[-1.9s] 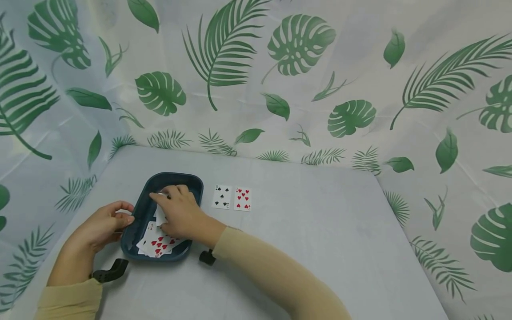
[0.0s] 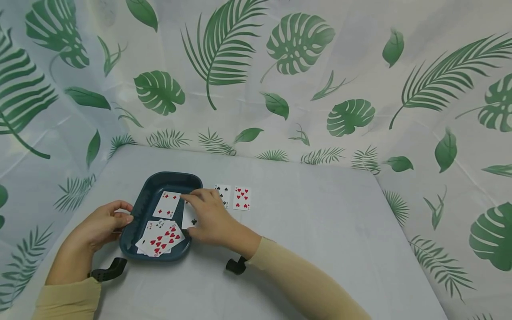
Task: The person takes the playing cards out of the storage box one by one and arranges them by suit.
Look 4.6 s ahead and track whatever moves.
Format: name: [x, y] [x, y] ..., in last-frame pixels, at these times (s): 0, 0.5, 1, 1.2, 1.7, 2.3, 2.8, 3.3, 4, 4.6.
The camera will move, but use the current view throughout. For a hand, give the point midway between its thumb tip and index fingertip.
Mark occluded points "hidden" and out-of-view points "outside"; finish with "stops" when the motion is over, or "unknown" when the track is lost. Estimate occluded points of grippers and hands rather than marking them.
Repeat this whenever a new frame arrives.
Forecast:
two of clubs playing card: [190, 215] [201, 214] [213, 212] [219, 210] [234, 208] [251, 206] [258, 205] [261, 201] [261, 199] hidden
right hand: [194, 212] [205, 211] [217, 207] [223, 205] [239, 204] [255, 202] [263, 201] [267, 198] [265, 197] [250, 195]

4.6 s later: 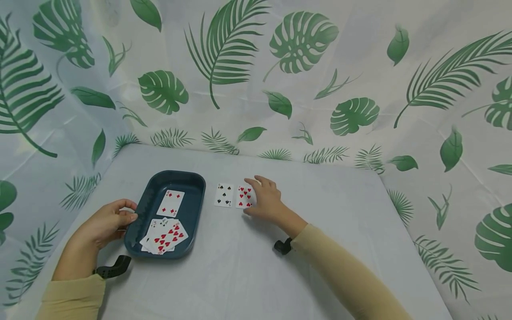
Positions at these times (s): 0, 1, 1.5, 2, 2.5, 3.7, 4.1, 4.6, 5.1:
right hand: [253, 194] [209, 204] [187, 211] [171, 211] [165, 210] [171, 205] stops

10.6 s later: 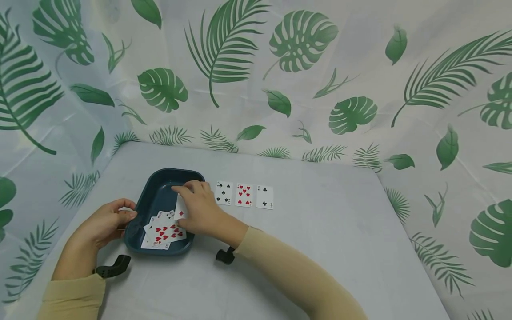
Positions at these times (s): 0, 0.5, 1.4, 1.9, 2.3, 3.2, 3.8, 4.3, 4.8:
four of diamonds playing card: [182, 208] [198, 209] [235, 213] [257, 214] [270, 211] [284, 201] stops
right hand: [184, 203] [200, 204] [239, 205] [260, 207] [273, 206] [287, 198] [286, 196] [285, 194] [276, 195]

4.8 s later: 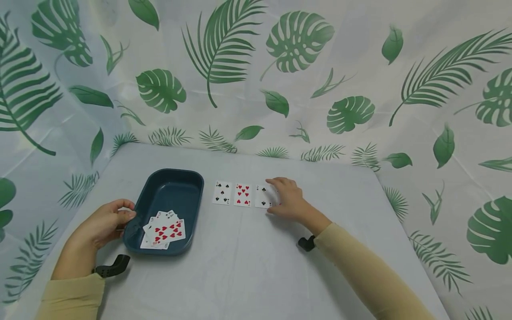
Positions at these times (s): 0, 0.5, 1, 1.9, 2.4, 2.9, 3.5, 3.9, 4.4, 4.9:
right hand: [275, 195] [260, 197] [243, 203] [204, 209] [175, 215] [158, 217] [160, 221] [162, 224] [163, 224] [165, 227]

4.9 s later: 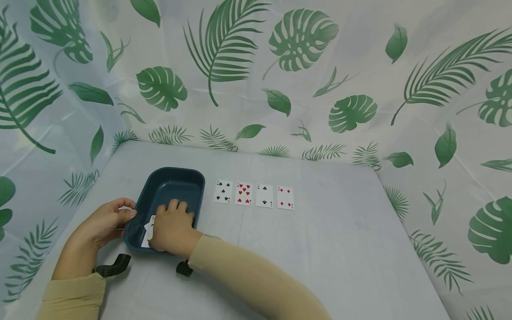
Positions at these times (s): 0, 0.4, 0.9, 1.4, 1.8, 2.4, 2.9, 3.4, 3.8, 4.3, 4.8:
ten of hearts playing card: hidden [152, 228] [153, 222] [153, 222] [153, 225] [153, 222] [156, 221] [165, 219] [175, 218] [192, 217] [212, 218]
right hand: [166, 226] [164, 229] [164, 226] [165, 226] [163, 223] [162, 218] [164, 219] [172, 216] [181, 215] [198, 214] [217, 216]

